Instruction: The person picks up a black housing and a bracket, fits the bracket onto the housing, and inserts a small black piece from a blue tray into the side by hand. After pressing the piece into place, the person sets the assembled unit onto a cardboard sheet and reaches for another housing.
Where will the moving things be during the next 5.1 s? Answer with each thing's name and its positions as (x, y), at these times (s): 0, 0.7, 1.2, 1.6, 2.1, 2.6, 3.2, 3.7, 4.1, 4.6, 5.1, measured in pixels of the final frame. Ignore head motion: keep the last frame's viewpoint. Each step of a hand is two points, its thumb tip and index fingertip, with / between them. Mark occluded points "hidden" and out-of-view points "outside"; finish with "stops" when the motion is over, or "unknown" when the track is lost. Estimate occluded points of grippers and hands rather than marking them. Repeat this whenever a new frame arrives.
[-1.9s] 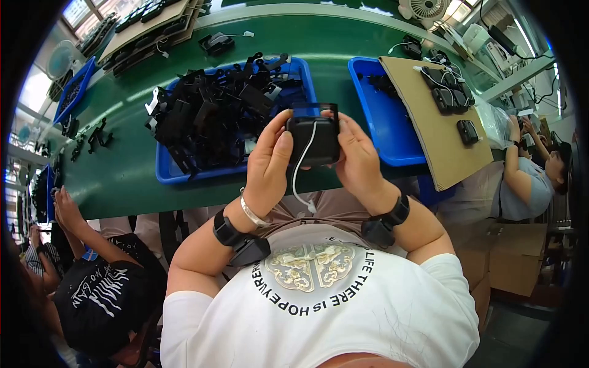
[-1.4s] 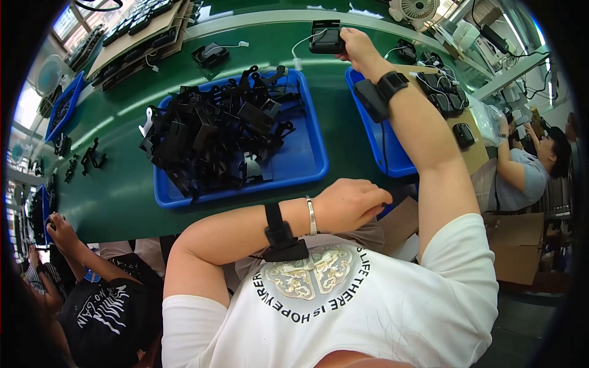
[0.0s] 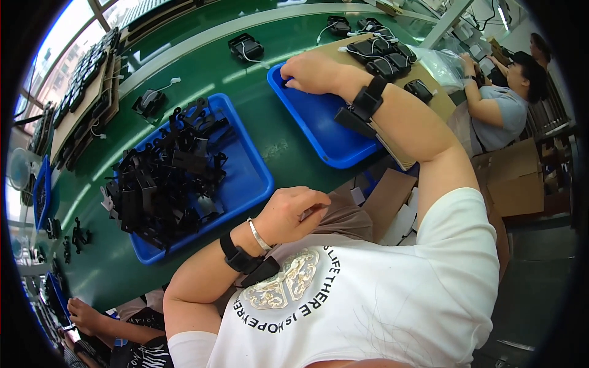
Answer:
black housing with white cable: (419, 90) (418, 89) (413, 136) (292, 272) (262, 271) (240, 259) (231, 232) (240, 232) (231, 228) (233, 235) (252, 242)
black U-shaped metal bracket: hidden hidden hidden hidden (219, 123) (247, 122) (280, 230) (276, 216) (260, 234) (258, 252) (272, 264)
left hand: (321, 211)/(326, 204) (317, 209)/(323, 203) (323, 239)/(322, 207) (281, 271)/(282, 228) (245, 281)/(248, 241) (228, 275)/(233, 237) (227, 236)/(223, 213) (231, 232)/(232, 213) (229, 236)/(216, 214) (235, 243)/(209, 219) (256, 255)/(232, 223)
right hand: (297, 84)/(296, 76) (412, 96)/(422, 80) (401, 148)/(422, 103) (303, 267)/(268, 263) (235, 128)/(232, 127) (262, 124)/(249, 114) (286, 206)/(274, 214) (277, 203)/(267, 203) (262, 220)/(255, 205) (301, 147)/(300, 135) (299, 81)/(294, 77)

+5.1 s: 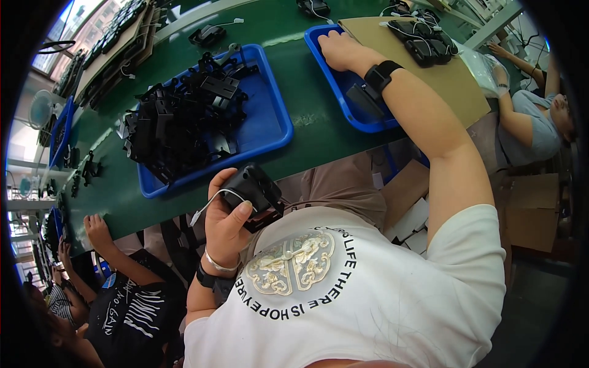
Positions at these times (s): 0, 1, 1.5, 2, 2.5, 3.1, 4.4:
small black thumb screw: hidden (348, 64) (326, 104) (286, 180) (276, 190) (278, 186) (279, 178)
left hand: (250, 205)/(234, 170) (252, 204)/(239, 170) (248, 200)/(236, 169) (246, 207)/(233, 168) (256, 210)/(238, 171) (267, 204)/(238, 169) (263, 195)/(236, 166)
right hand: (331, 49)/(327, 45) (358, 83)/(353, 79) (361, 77)/(363, 71) (289, 189)/(280, 173) (278, 201)/(276, 183) (273, 188)/(288, 183) (275, 176)/(279, 173)

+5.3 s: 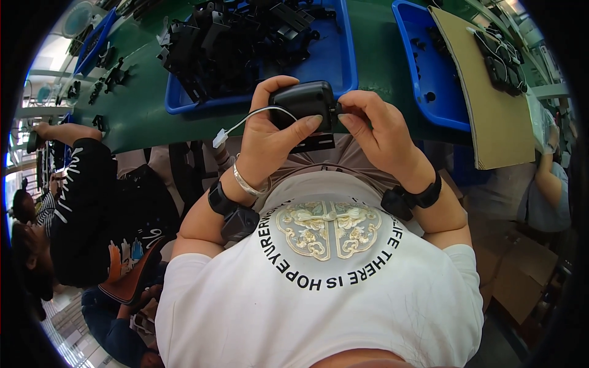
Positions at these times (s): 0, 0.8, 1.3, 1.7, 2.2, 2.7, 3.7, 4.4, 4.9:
black housing with white cable: (301, 108) (300, 109) (307, 109) (319, 109) (321, 108) (318, 113) stops
black U-shaped metal bracket: (313, 143) (313, 143) (316, 141) (327, 143) (327, 143) (325, 147) (327, 152) (330, 155) (327, 150)
small black thumb screw: (339, 109) (337, 109) (342, 102) (352, 105) (354, 103) (352, 107) hidden hidden hidden
left hand: (319, 121)/(294, 81) (317, 120)/(293, 82) (323, 119)/(299, 81) (330, 123)/(309, 83) (330, 121)/(309, 83) (335, 124)/(311, 84) (333, 133)/(308, 92) (333, 134)/(313, 95) (331, 130)/(309, 91)
right hand: (343, 116)/(345, 97) (348, 109)/(346, 101) (350, 108)/(349, 97) (354, 109)/(355, 108) (354, 109)/(355, 106) (353, 111)/(354, 99) (355, 110)/(340, 94) (346, 110)/(335, 100) (349, 115)/(337, 97)

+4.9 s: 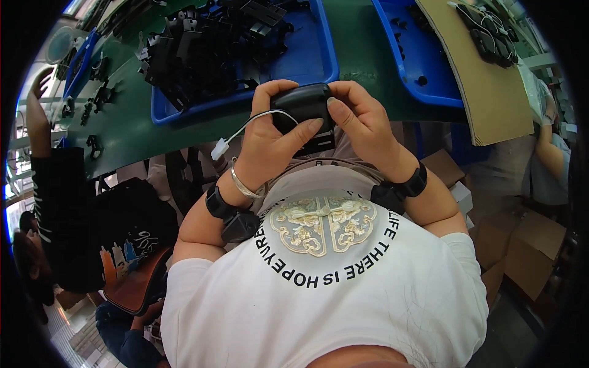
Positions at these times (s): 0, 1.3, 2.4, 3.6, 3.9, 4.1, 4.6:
black housing with white cable: (302, 110) (327, 141) (295, 113) (302, 112) (304, 116) (304, 115) (298, 113)
black U-shaped metal bracket: (316, 144) (338, 177) (286, 76) (292, 76) (295, 84) (300, 87) (293, 86)
small black thumb screw: hidden hidden (371, 111) (337, 110) (339, 116) (344, 117) (336, 114)
left hand: (317, 122)/(291, 85) (320, 161)/(321, 101) (280, 115)/(296, 97) (292, 114)/(295, 96) (304, 122)/(295, 95) (310, 128)/(290, 90) (306, 125)/(279, 84)
right hand: (334, 105)/(321, 87) (366, 99)/(361, 89) (366, 114)/(366, 99) (339, 121)/(344, 103) (336, 124)/(346, 110) (339, 120)/(348, 112) (337, 116)/(341, 107)

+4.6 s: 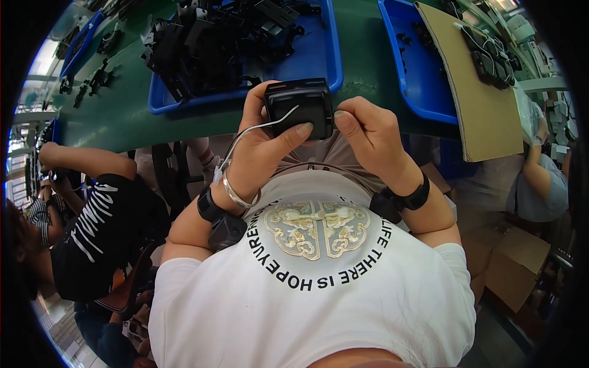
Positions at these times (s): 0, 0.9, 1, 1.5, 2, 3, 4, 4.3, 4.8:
black housing with white cable: (299, 113) (301, 111) (301, 112) (303, 109) (311, 111) (305, 115) (309, 120) stops
black U-shaped metal bracket: (297, 86) (299, 81) (297, 81) (302, 82) (308, 86) (300, 99) (307, 102) (305, 102) (308, 106)
left hand: (307, 125)/(283, 83) (309, 122)/(287, 83) (309, 122)/(286, 83) (313, 124)/(288, 82) (317, 128)/(294, 87) (317, 137)/(304, 96) stops
right hand: (338, 119)/(342, 111) (341, 121)/(343, 102) (340, 116)/(342, 102) (338, 109)/(337, 104) (344, 93)/(334, 112) (347, 109)/(340, 102) (342, 107)/(331, 102) stops

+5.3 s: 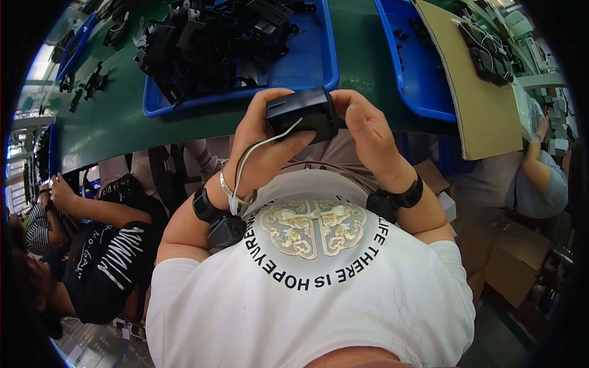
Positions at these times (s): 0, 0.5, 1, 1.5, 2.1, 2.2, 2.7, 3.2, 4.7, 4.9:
black housing with white cable: (301, 118) (301, 113) (303, 120) (310, 113) (311, 144) (311, 147) (311, 157) (310, 161) (315, 157) (309, 151)
black U-shaped metal bracket: (297, 100) (286, 91) (287, 92) (289, 84) (283, 161) (283, 168) (282, 182) (286, 187) (295, 182) (284, 178)
left hand: (312, 139)/(294, 96) (312, 132)/(288, 93) (314, 136)/(293, 97) (311, 142)/(288, 84) (300, 163)/(318, 95) (301, 170)/(320, 109) (304, 179)/(317, 129) (299, 179)/(317, 143) (301, 179)/(328, 150) (300, 172)/(321, 146)
right hand: (338, 106)/(325, 106) (338, 101)/(320, 101) (343, 101)/(320, 99) (341, 103)/(323, 92) (335, 123)/(318, 103) (334, 128)/(317, 106) (339, 140)/(315, 115) (328, 139)/(309, 115) (336, 135)/(320, 127) (327, 127)/(311, 118)

